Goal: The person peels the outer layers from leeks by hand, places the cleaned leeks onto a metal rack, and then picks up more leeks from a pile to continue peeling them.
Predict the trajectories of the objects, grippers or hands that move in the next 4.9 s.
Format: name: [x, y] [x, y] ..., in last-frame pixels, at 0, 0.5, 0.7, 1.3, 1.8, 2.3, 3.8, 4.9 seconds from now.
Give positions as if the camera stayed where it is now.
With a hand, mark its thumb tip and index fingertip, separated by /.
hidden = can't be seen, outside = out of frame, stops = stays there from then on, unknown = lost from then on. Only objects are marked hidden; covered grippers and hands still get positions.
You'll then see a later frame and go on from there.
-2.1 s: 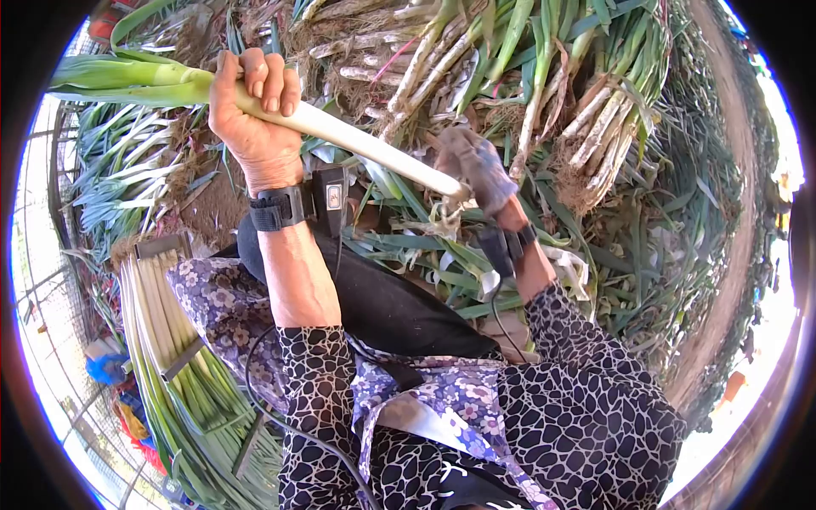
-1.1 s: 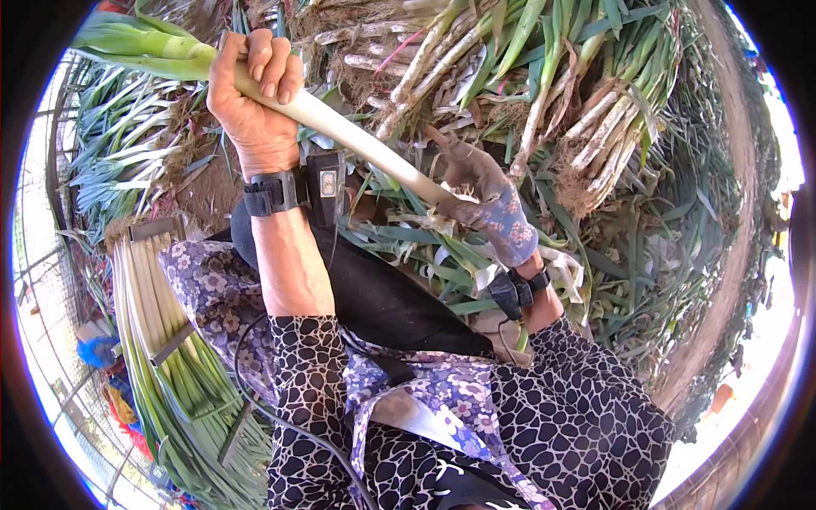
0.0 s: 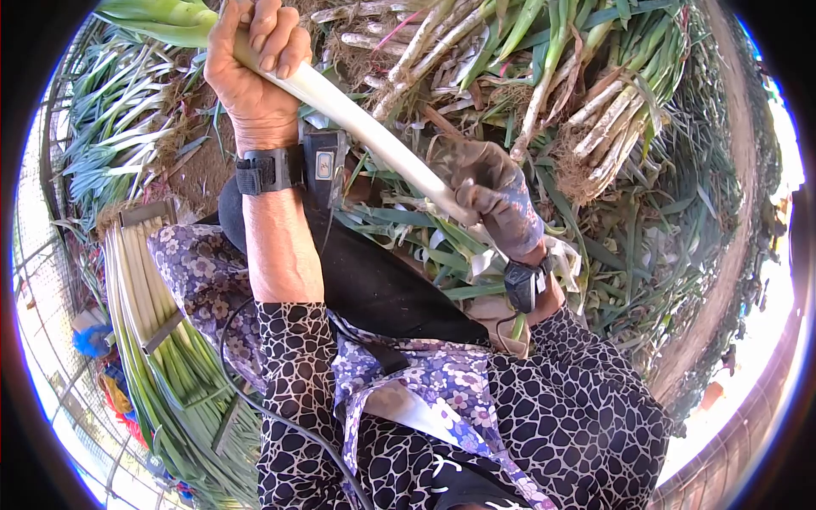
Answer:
long leek with white stalk: [291, 74] [295, 79] [285, 75] [265, 66] [258, 64] [274, 46] [113, 379] [138, 356]
left hand: [230, 4]/[241, 27] [227, 7]/[232, 37] [226, 11]/[227, 39] [243, 22]/[242, 41] [242, 25]/[247, 40] [267, 12]/[278, 33] [152, 484]/[151, 483] [141, 368]/[134, 366]
right hand: [458, 199]/[455, 164] [507, 170]/[497, 170] [504, 192]/[500, 179] [482, 204]/[485, 188] [468, 152]/[491, 112] [440, 190]/[444, 181] [108, 236]/[101, 245] [115, 229]/[114, 236]

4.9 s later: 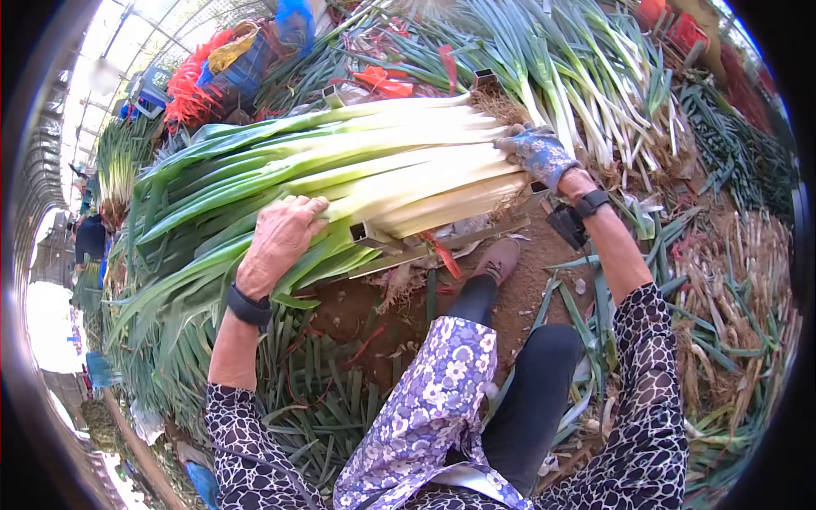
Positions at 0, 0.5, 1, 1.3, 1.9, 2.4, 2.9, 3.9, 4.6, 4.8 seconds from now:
long leek with white stalk: [334, 199] [336, 206] [311, 211] [300, 219] [279, 224] [277, 218] [288, 217] [317, 208] [341, 202] [343, 198]
left hand: [321, 217]/[321, 198] [327, 218]/[325, 200] [327, 216]/[324, 197] [356, 300]/[348, 280] [195, 311]/[197, 294] [182, 272]/[184, 270] [188, 281]/[198, 271] [333, 209]/[320, 192] [353, 199]/[339, 201] [354, 194]/[340, 198]
right hand: [511, 156]/[499, 147] [496, 163]/[491, 158] [467, 187]/[455, 158] [468, 188]/[455, 156] [471, 184]/[461, 155] [477, 179]/[472, 150] [491, 172]/[486, 145] [471, 185]/[468, 151] [463, 196]/[466, 156] [463, 192]/[466, 153]

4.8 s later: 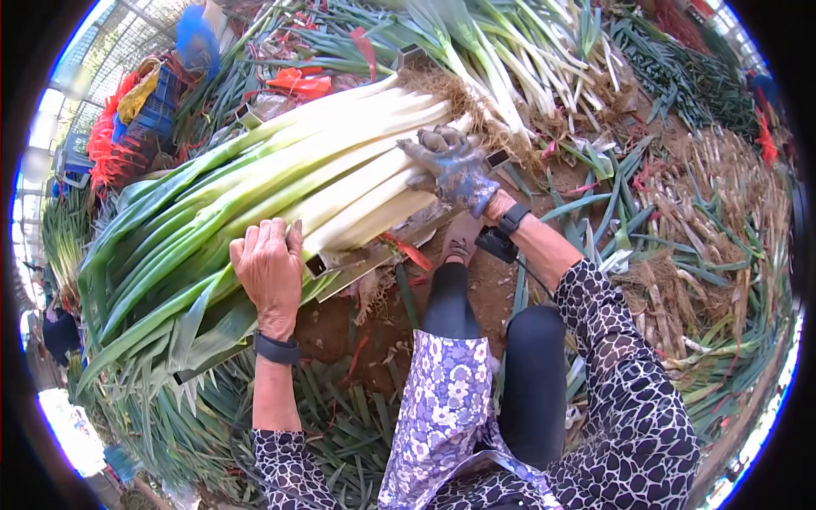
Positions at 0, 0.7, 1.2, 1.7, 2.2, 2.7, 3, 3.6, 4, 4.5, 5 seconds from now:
long leek with white stalk: [287, 227] [287, 229] [280, 241] [278, 243] [277, 230] [277, 228] [292, 217] [302, 208] hidden hidden hidden
leek with broad trimmed leaves: hidden hidden hidden hidden hidden hidden hidden [662, 432] [662, 432] [660, 436] [662, 484]
left hand: [298, 223]/[283, 232] [299, 233]/[286, 220] [295, 293]/[291, 264] [265, 271]/[274, 243] [296, 232]/[282, 222] [295, 229]/[286, 226] [295, 226]/[287, 219] [281, 222]/[273, 206] [265, 198]/[256, 180] [690, 430]/[687, 416] [643, 457]/[641, 447]
right hand: [412, 184]/[405, 142] [436, 144]/[420, 134] [444, 152]/[420, 144] [444, 155]/[417, 143] [442, 153]/[425, 147] [415, 155]/[393, 138] [393, 175]/[377, 166] [598, 391]/[598, 384] [531, 502]/[535, 499] [609, 442]/[611, 441] [604, 488]/[603, 485]

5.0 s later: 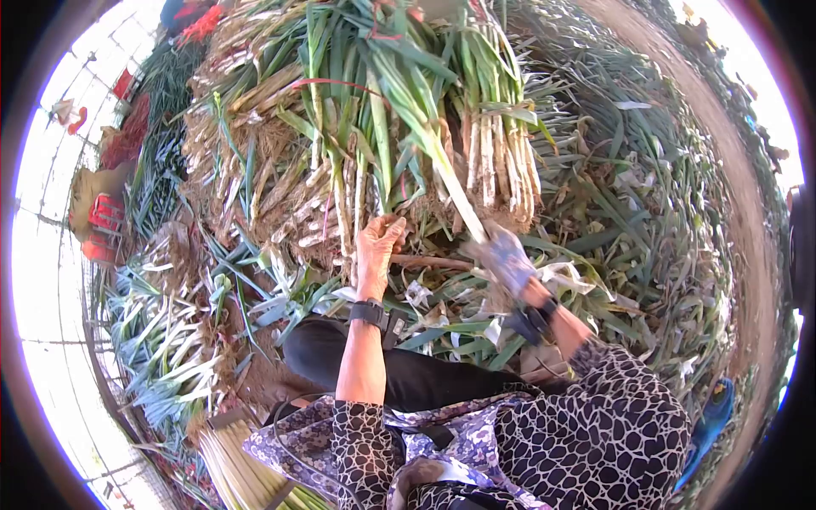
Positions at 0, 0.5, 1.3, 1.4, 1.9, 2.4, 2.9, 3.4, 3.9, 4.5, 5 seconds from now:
leek with broad trimmed leaves: [436, 153] [500, 241] [354, 177] [359, 177] [334, 255] [318, 258] [309, 255] [291, 261] [306, 254] [297, 258] [291, 267]
left hand: [401, 219]/[398, 218] [472, 240]/[471, 242] [326, 226]/[330, 234] [272, 240]/[289, 258] [281, 229]/[290, 223] [277, 232]/[278, 232] [277, 234]/[275, 225] [234, 259]/[254, 240] [264, 242]/[269, 232] [258, 241]/[263, 233] [244, 248]/[249, 238]
right hand: [465, 254]/[474, 244] [556, 354]/[566, 323] [429, 261]/[438, 235] [445, 275]/[452, 246] [466, 315]/[460, 276] [375, 222]/[370, 217] [345, 261]/[349, 234] [522, 283]/[525, 275] [361, 238]/[345, 239] [353, 263]/[335, 252] [463, 312]/[453, 313]

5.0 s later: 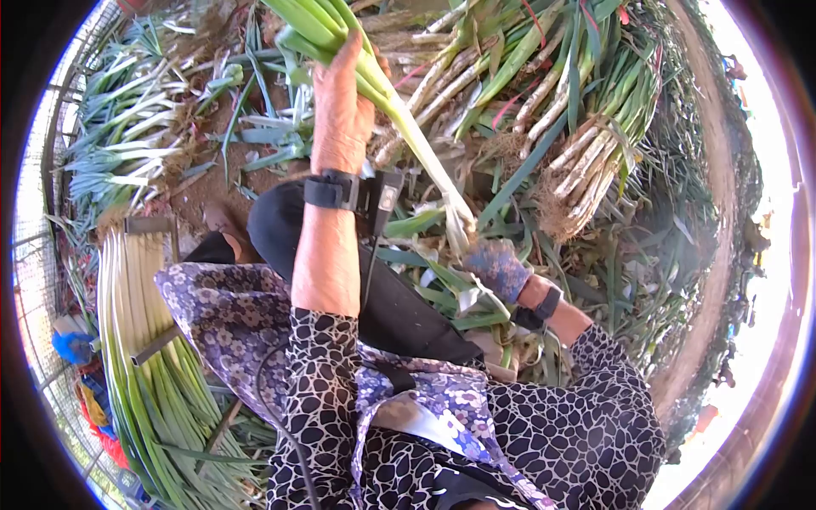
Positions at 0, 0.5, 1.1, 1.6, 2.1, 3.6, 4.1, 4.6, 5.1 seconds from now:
leek with broad trimmed leaves: [386, 99] [380, 90] [382, 84] [381, 101] [369, 117] [356, 84] [328, 77] [352, 65] [351, 74]
left hand: [356, 34]/[362, 31] [325, 27]/[349, 15] [334, 23]/[353, 16] [320, 24]/[367, 18] [285, 33]/[336, 32] [323, 40]/[366, 60] [310, 49]/[359, 71] [333, 49]/[378, 55] [323, 43]/[378, 56]
right hand: [476, 268]/[468, 262] [519, 247]/[525, 238] [456, 104]/[458, 80] [462, 183]/[458, 187] [514, 288]/[514, 283] [461, 196]/[479, 165] [439, 105]/[456, 85] [446, 124]/[464, 97] [463, 153]/[464, 134]

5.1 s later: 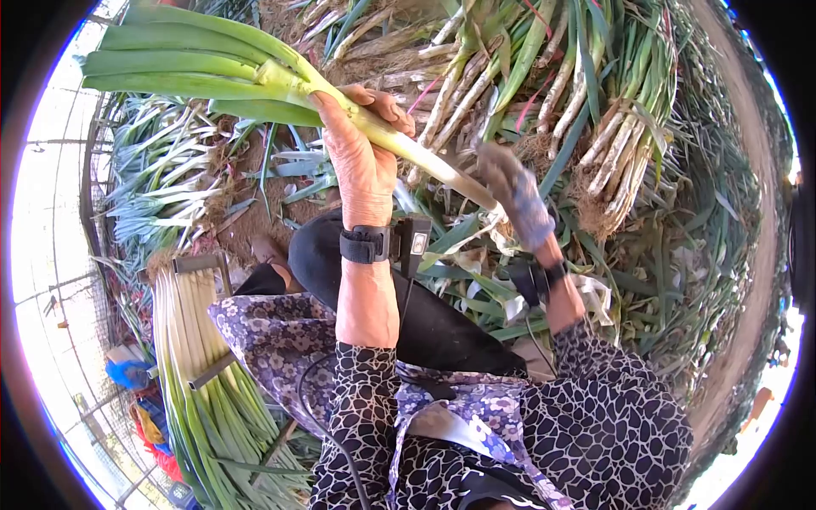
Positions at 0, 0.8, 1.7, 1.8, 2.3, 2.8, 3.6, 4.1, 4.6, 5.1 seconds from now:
leek with broad trimmed leaves: [351, 115] [372, 101] [403, 173] [420, 182] [446, 186] [317, 335] [262, 431] [251, 428] [253, 401] [294, 423]
left hand: [309, 99]/[367, 97] [336, 75]/[372, 70] [355, 105]/[384, 95] [399, 121]/[421, 129] [549, 304]/[548, 290] [362, 441]/[404, 421] [259, 485]/[305, 431] [216, 445]/[236, 398] [289, 458]/[301, 408] [243, 436]/[265, 407]
right hand: [480, 169]/[479, 148] [474, 237]/[481, 219] [499, 320]/[489, 310] [496, 327]/[487, 313] [516, 327]/[516, 296] [508, 359]/[521, 327] [477, 373]/[497, 343] [589, 272]/[592, 260] [469, 347]/[467, 330] [605, 273]/[607, 266]

